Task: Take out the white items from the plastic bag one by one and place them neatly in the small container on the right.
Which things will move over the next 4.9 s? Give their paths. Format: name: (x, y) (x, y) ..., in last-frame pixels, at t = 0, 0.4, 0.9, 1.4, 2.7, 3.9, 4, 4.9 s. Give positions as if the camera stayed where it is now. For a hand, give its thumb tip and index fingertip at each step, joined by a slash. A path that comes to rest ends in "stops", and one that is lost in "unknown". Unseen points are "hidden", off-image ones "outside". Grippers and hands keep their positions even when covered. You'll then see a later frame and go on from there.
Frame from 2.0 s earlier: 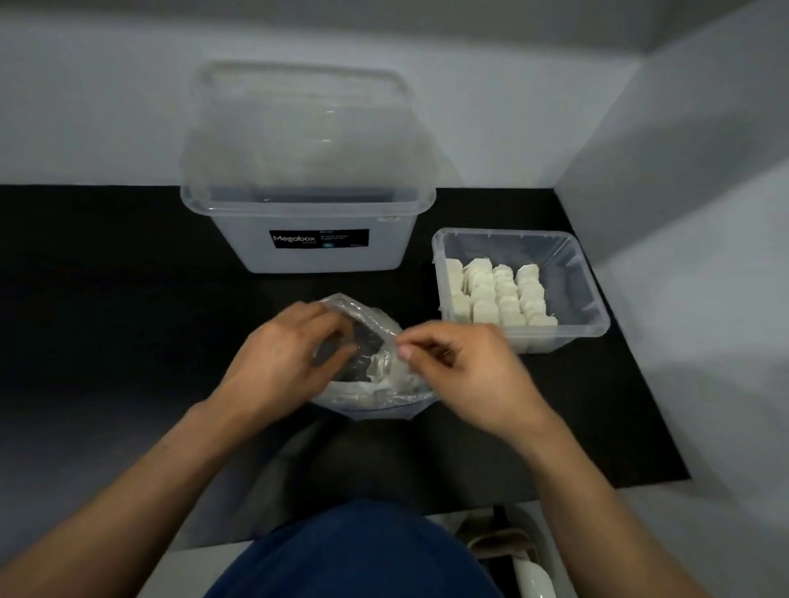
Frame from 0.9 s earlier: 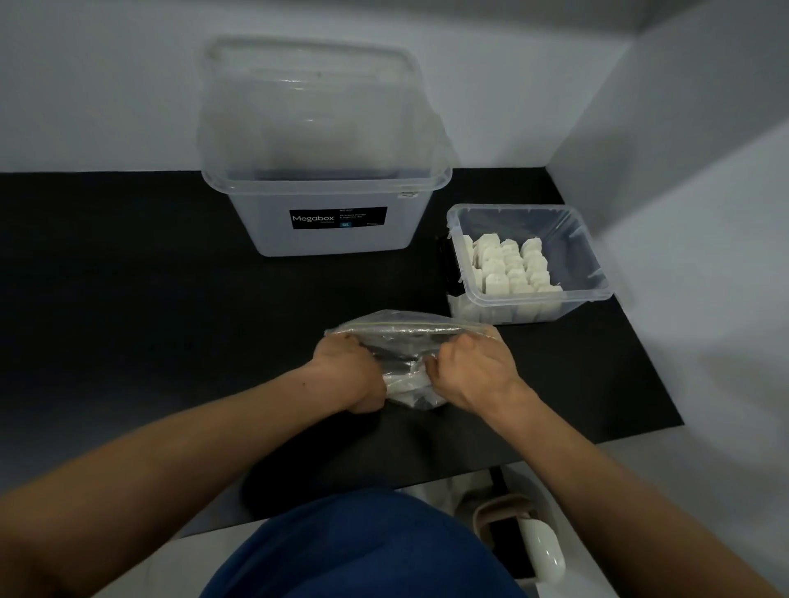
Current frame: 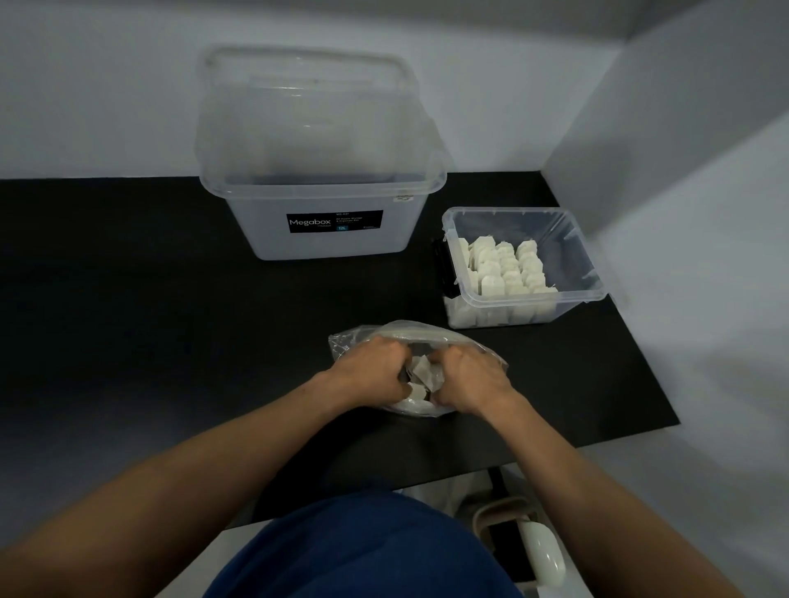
white tea bag: (428, 372) (417, 355) (399, 327) (424, 321) (553, 203) (496, 239) stops
white tea bag: hidden hidden (361, 297) (380, 312) (445, 277) (493, 272) (501, 269) (511, 250)
left hand: (403, 384)/(400, 380) (401, 367)/(402, 375) (355, 292)/(352, 293) (380, 298)/(374, 293) (450, 301)/(453, 281) (492, 290)/(495, 278) (498, 288)/(498, 274) (498, 287)/(492, 289)
right hand: (433, 394)/(428, 363) (425, 390)/(419, 376) (408, 337)/(410, 332) (434, 312)/(421, 307) (571, 188)/(565, 187) (507, 263)/(497, 252) (514, 256)/(508, 252) (526, 237)/(518, 240)

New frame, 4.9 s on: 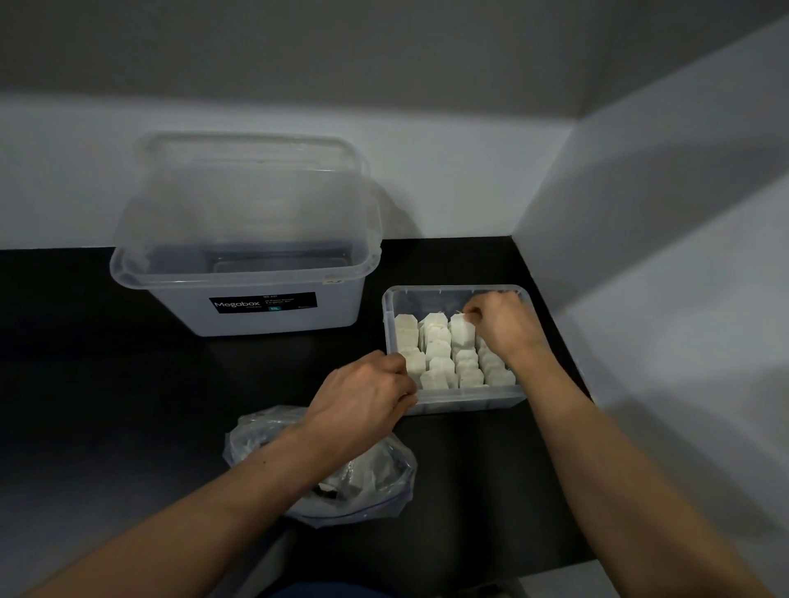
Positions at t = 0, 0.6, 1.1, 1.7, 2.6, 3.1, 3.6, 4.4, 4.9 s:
clear plastic zip bag: (330, 471) (330, 471) (328, 465) (333, 454) (332, 466) stops
white tea bag: hidden hidden hidden hidden (309, 395) (312, 387) (382, 361) (464, 349) (464, 351)
white tea bag: hidden hidden hidden hidden (285, 403) (285, 394) (330, 385) (341, 362) (390, 346)
left hand: (421, 388)/(421, 386) (336, 409)/(335, 383) (284, 521)/(289, 429) (280, 497)/(295, 402) (295, 419)/(314, 402) (303, 417)/(319, 389) (337, 411)/(350, 386) (339, 382)/(345, 368) (385, 372)/(382, 351)
right hand: (479, 315)/(471, 318) (450, 338)/(454, 331) (336, 475)/(336, 463) (317, 464)/(314, 447) (310, 411)/(320, 388) (315, 398)/(324, 378) (402, 349)/(397, 347) (471, 333)/(465, 341) (411, 317)/(402, 314)

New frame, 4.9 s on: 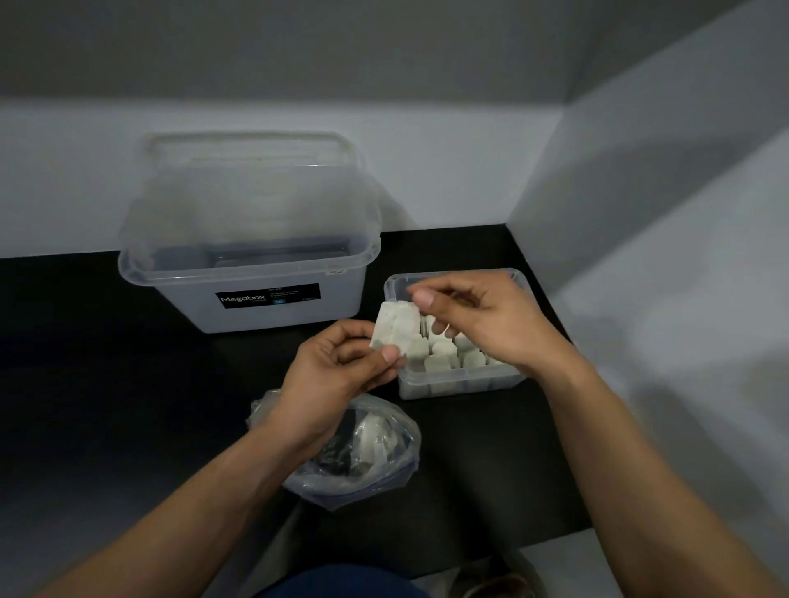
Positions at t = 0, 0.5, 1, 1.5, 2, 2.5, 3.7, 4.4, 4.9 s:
clear plastic zip bag: (345, 450) (345, 450) (345, 450) (345, 450) (345, 436) (350, 452) (350, 453) (342, 429) (353, 442)
white tea bag: (396, 328) (482, 298) (469, 342) stops
white tea bag: hidden hidden hidden hidden hidden hidden (283, 406) (243, 400) (262, 414)
white tea bag: hidden hidden hidden hidden hidden hidden (340, 460) (309, 433) (308, 391)
left hand: (393, 351)/(389, 333) (427, 383)/(424, 356) (421, 379)/(422, 373) (326, 386)/(314, 368) (312, 469)/(321, 457) (323, 483)/(327, 469) (277, 421)/(284, 407) (260, 418)/(276, 395) (305, 416)/(315, 412)
right hand: (416, 297)/(407, 295) (494, 286)/(488, 279) (471, 332)/(466, 327) (420, 356)/(417, 343) (369, 457)/(375, 450) (349, 441)/(377, 451) (352, 460)/(350, 451) (319, 451)/(321, 446) (318, 405)/(319, 366)

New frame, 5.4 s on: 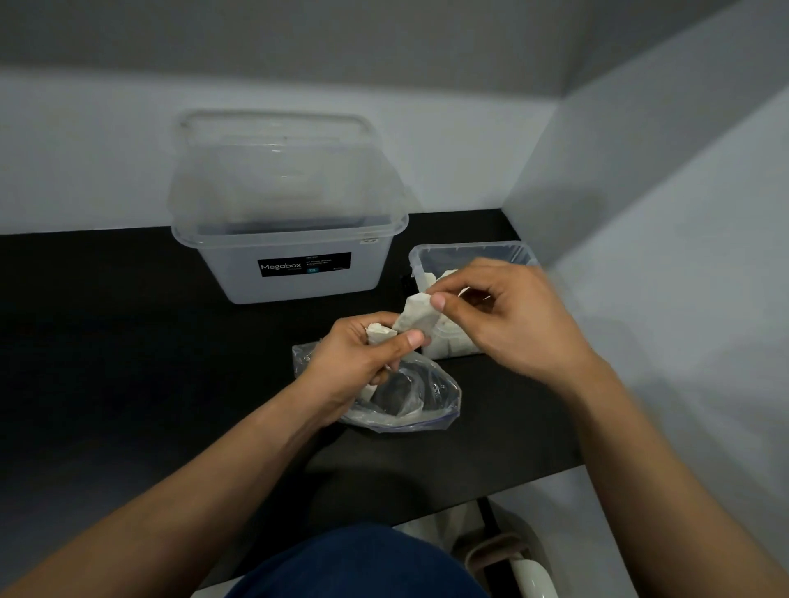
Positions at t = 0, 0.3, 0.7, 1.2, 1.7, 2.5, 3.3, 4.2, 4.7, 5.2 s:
clear plastic zip bag: (394, 391) (394, 391) (394, 391) (394, 391) (394, 391) (394, 391) (394, 391) (369, 395) (367, 388) (372, 386)
white tea bag: (380, 334) (405, 320) (399, 313) (422, 296) (461, 297) (512, 273) (495, 279) stops
white tea bag: (418, 316) (464, 272) (513, 275) (495, 277) hidden hidden hidden hidden hidden hidden
left hand: (421, 334)/(425, 333) (442, 331)/(436, 308) (411, 324)/(411, 309) (431, 310)/(430, 299) (465, 310)/(462, 298) (479, 325)/(474, 315) (465, 329)/(462, 303) (347, 440)/(346, 365) (338, 415)/(339, 344) (348, 421)/(342, 344)
right hand: (438, 296)/(427, 293) (488, 258)/(480, 256) (527, 261)/(519, 266) (494, 298)/(487, 302) (490, 250)/(479, 249) (522, 257)/(514, 262) (510, 253)/(514, 248) (374, 395)/(365, 382) (352, 392)/(337, 366) (358, 394)/(349, 371)

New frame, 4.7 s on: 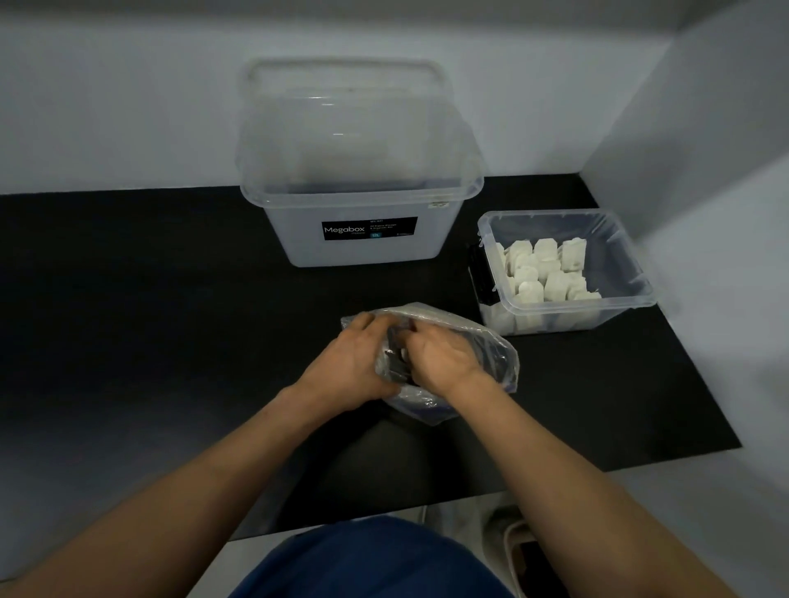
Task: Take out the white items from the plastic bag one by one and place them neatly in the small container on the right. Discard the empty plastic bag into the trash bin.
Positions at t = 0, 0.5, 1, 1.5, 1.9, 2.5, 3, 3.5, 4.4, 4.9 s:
small clear plastic container: (561, 271) (561, 271) (561, 271) (561, 271) (561, 271) (561, 271) (561, 271) (561, 271) (564, 254) (552, 193)
white tea bag: (414, 362) (411, 359) (442, 300) (435, 300) (448, 296) (512, 280) (599, 254) (575, 271) (563, 173) (563, 173)
left hand: (401, 387)/(403, 314) (410, 393)/(406, 314) (426, 362)/(419, 310) (440, 322)/(439, 303) (452, 323)/(452, 300) (497, 316)/(495, 289) (538, 308)/(534, 297) (542, 303)/(535, 298) (519, 302)/(525, 292) (503, 235)/(512, 227)
right hand: (411, 363)/(396, 336) (417, 366)/(408, 342) (435, 300)/(448, 290) (455, 281)/(450, 278) (460, 274)/(455, 272) (538, 263)/(534, 263) (625, 234)/(614, 236) (604, 246)/(588, 244) (614, 296)/(640, 242) (600, 207)/(612, 177)

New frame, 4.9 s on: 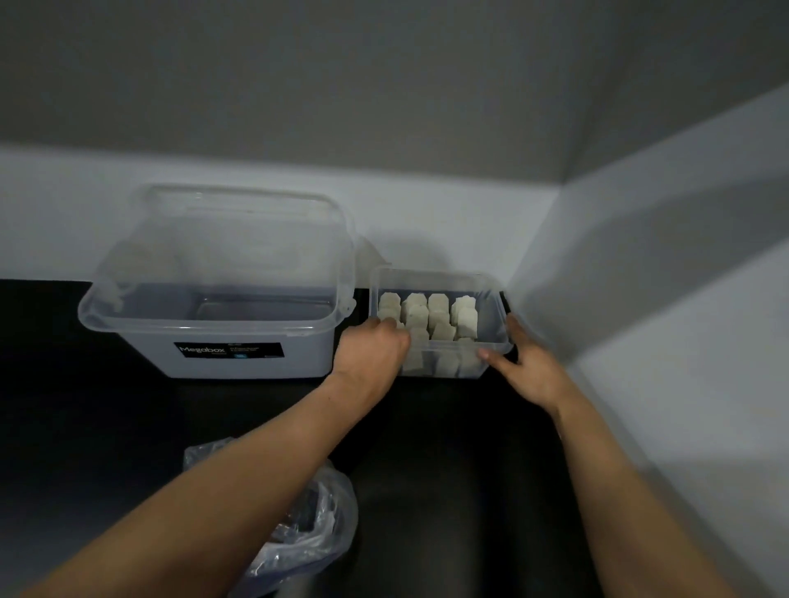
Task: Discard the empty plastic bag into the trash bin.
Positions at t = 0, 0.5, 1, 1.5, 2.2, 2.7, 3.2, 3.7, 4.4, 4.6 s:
clear plastic zip bag: (290, 518) (290, 518) (290, 518) (256, 497) (254, 503) (261, 502) outside outside outside outside
small clear plastic container: (439, 323) (435, 297) (429, 302) (429, 302) (429, 302) (429, 302) (429, 302) (429, 302) hidden hidden
left hand: (368, 369)/(378, 361) (394, 304)/(404, 304) (339, 411)/(346, 382) (179, 588)/(186, 444) (168, 535)/(217, 473) (198, 530)/(223, 489) outside outside outside outside
right hand: (477, 346)/(502, 311) (474, 316)/(496, 284) (399, 475)/(426, 414) outside/(320, 480) (243, 501)/(274, 485) outside/(292, 545) outside outside outside outside

